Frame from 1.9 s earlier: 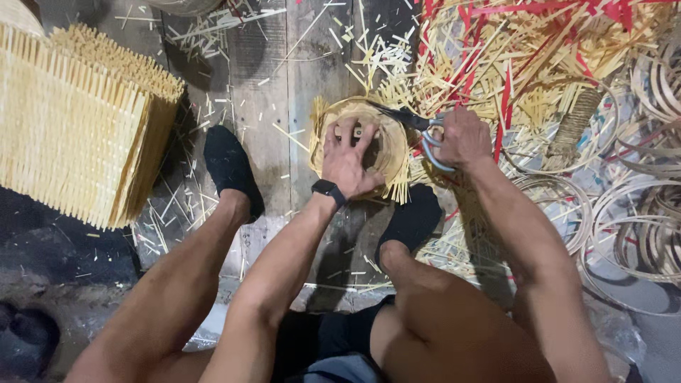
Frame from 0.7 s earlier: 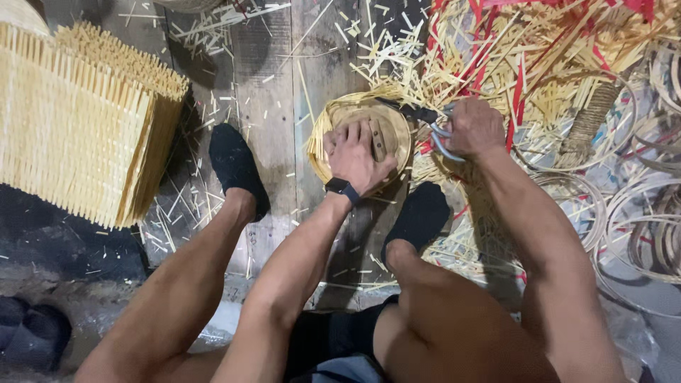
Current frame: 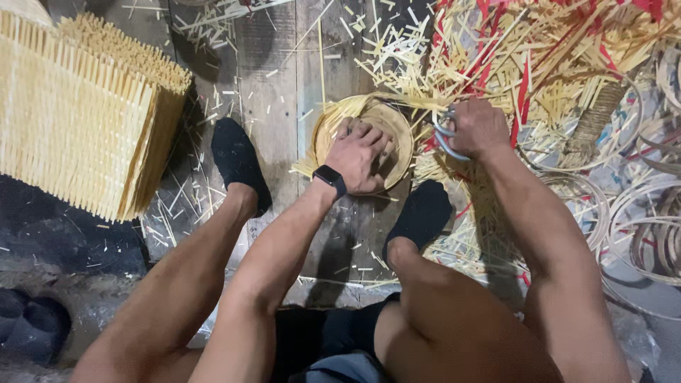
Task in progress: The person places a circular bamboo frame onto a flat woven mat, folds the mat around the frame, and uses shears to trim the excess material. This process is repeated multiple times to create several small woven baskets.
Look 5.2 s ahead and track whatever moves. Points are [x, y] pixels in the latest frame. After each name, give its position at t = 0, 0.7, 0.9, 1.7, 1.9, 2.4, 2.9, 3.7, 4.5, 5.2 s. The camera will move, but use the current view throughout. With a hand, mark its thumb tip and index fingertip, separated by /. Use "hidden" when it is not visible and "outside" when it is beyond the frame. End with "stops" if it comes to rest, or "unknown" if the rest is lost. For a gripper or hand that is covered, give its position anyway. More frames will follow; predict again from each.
metal shears: [434, 115] [414, 107] [433, 112] [429, 115] [434, 113] [455, 92] [504, 93] stops
round woven basket: [363, 145] [362, 135] [361, 135] [363, 137] [363, 137] [362, 146] [371, 145] [382, 157] [382, 142] [377, 145]
round wooden mold with handle: [365, 146] [364, 136] [362, 138] [364, 141] [363, 141] [363, 148] [370, 151] [379, 162] [380, 143] [378, 147]
left hand: [378, 179]/[386, 136] [387, 159]/[347, 114] [380, 167]/[357, 112] [393, 162]/[372, 116] [383, 171]/[380, 126] [372, 184]/[386, 143] [364, 108]/[355, 80] [365, 108]/[363, 105] [350, 165]/[356, 159] [354, 179]/[356, 175]
right hand: [443, 127]/[462, 122] [429, 127]/[449, 114] [437, 128]/[459, 125] [434, 125]/[452, 105] [439, 126]/[455, 118] [456, 100]/[466, 98] [451, 143]/[469, 132] [421, 158]/[431, 153] [421, 165]/[420, 171] [417, 166]/[418, 172]

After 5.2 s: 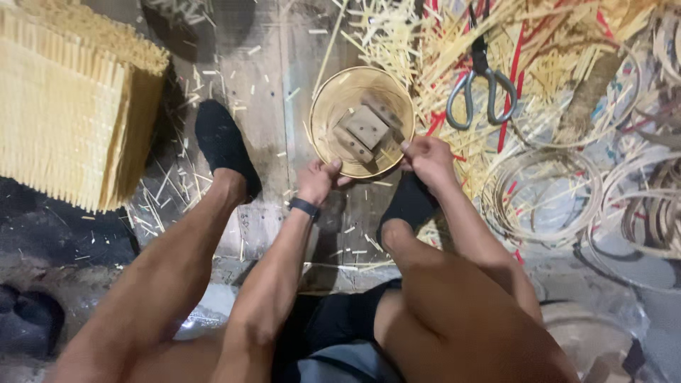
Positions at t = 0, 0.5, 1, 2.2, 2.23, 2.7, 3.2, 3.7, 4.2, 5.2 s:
round woven basket: [362, 122] [373, 110] [406, 70] [316, 39] [321, 40] [368, 80] [376, 76] hidden hidden hidden
round wooden mold with handle: [364, 126] [382, 127] [414, 93] [405, 101] [410, 102] [373, 114] [367, 101] [361, 88] stops
square woven bamboo mat: [45, 112] [45, 112] [45, 112] [45, 112] [45, 112] [45, 112] [45, 112] [45, 112] [45, 112] [9, 121]
left hand: [339, 158]/[341, 154] [353, 100]/[353, 95] [395, 56]/[387, 50] [274, 94]/[274, 85] [280, 96]/[280, 88] [337, 126]/[338, 123] [342, 147]/[356, 123] outside outside [87, 106]/[82, 98]
right hand: [402, 143]/[403, 149] [360, 152]/[410, 97] [377, 118]/[434, 66] [412, 139]/[421, 104] [423, 141]/[428, 107] [411, 119]/[399, 113] [420, 141]/[414, 142] [424, 138]/[416, 140] [427, 133]/[419, 136] [423, 129]/[411, 134]

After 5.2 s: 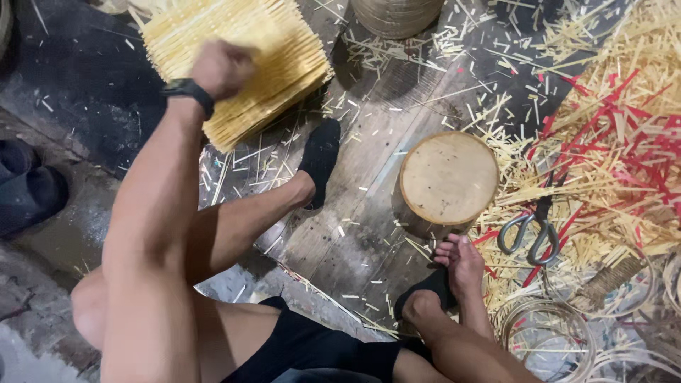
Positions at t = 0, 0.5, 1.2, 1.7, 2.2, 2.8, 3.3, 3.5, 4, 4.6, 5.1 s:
square woven bamboo mat: [229, 48] [454, 187] [444, 182] stops
thin bamboo hoop: hidden hidden hidden [565, 362] [522, 200] [470, 215] [472, 189] [463, 193] hidden hidden hidden
thin bamboo hoop: hidden hidden hidden hidden hidden hidden hidden hidden hidden outside [539, 220]
left hand: [253, 65]/[251, 57] [422, 243]/[450, 229] [398, 164]/[391, 152] [406, 149]/[391, 116] [486, 102]/[489, 121] [433, 146]/[417, 164] [411, 136]/[411, 164] [415, 140]/[415, 164] [415, 158]/[414, 152] [431, 163]/[431, 156] [502, 153]/[510, 171]
right hand: [465, 239]/[450, 237] [486, 215]/[483, 210] [533, 251]/[547, 254] [596, 343]/[599, 339] [616, 278]/[619, 252] [567, 192]/[560, 230] [560, 209]/[533, 227] [531, 209]/[505, 226] [595, 321]/[603, 317] [674, 324]/[671, 325] [647, 234]/[635, 234]

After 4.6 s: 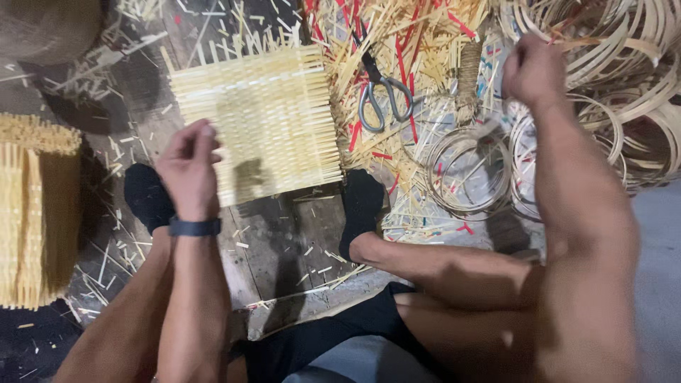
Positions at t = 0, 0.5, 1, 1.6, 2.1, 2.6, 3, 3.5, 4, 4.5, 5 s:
thin bamboo hoop: [553, 96] [318, 95] [283, 141] [262, 126] [265, 126] [249, 134] [249, 132] [247, 136] [248, 135] [246, 135] [268, 131]
left hand: [210, 131]/[208, 123] [227, 71]/[262, 76] [205, 97]/[203, 127] [209, 137]/[197, 126] [211, 139]/[196, 129] [241, 144]/[183, 140] [240, 144]/[183, 141] [237, 144]/[181, 135] [238, 145]/[185, 137] [237, 146]/[174, 138] [220, 138]/[210, 133]
right hand: [517, 54]/[516, 57] [389, 23]/[388, 30] [325, 70]/[343, 98] [314, 114]/[315, 105] [316, 111]/[319, 107] [230, 120]/[172, 93] [228, 118]/[174, 98] [228, 119]/[171, 102] [228, 121]/[178, 101] [223, 123]/[163, 83] [317, 113]/[324, 109]

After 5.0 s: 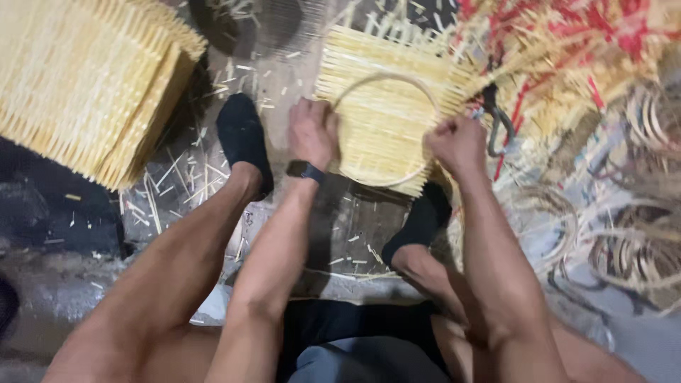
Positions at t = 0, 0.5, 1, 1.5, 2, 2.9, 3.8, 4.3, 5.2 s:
thin bamboo hoop: [383, 130] [384, 127] [381, 130] [382, 132] [377, 128] [387, 127] [383, 106] [387, 103] [384, 109]
left hand: [337, 116]/[329, 107] [333, 114]/[324, 107] [329, 113]/[320, 110] [333, 114]/[322, 110] [328, 109]/[320, 108] [359, 81]/[355, 60] [383, 49]/[379, 45] [383, 47]/[378, 44] [385, 46]/[374, 52]
right hand: [432, 132]/[440, 131] [434, 139]/[438, 129] [434, 132]/[437, 133] [431, 136]/[437, 130] [429, 132]/[433, 125] [362, 167]/[379, 123] [399, 59]/[398, 46] [377, 170]/[370, 155] [407, 55]/[403, 61]

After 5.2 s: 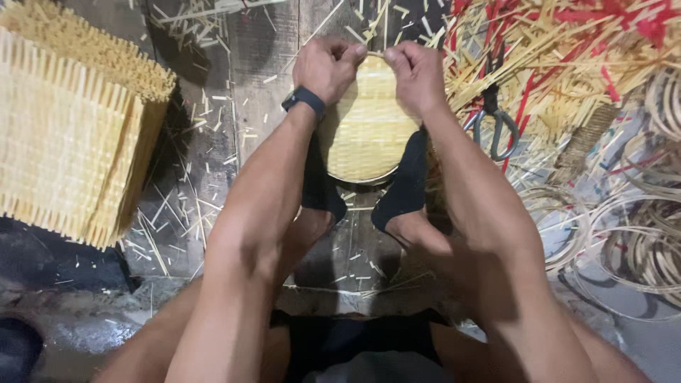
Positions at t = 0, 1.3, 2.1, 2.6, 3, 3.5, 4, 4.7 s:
metal shears: [491, 106] [491, 106] [491, 106] [491, 106] [491, 106] [491, 106] [479, 115] [429, 159]
round wooden mold with handle: hidden hidden [374, 93] [365, 158] [377, 138] [385, 141] [368, 139] [372, 147]
square woven bamboo mat: [368, 117] [374, 117] [381, 104] [369, 155] [380, 135] [387, 137] [372, 137] [369, 151]
left hand: [361, 49]/[350, 55] [323, 67]/[297, 36] [364, 148]/[375, 127] [312, 168]/[309, 157] [271, 152]/[265, 144] [403, 154]/[354, 122] [394, 153]/[355, 112] [387, 169]/[350, 117]
right hand: [388, 54]/[385, 60] [350, 156]/[350, 86] outside/[533, 167] [375, 190]/[425, 116] [350, 180]/[382, 118] [482, 128]/[508, 120] [469, 152]/[487, 135] [412, 173]/[417, 184]

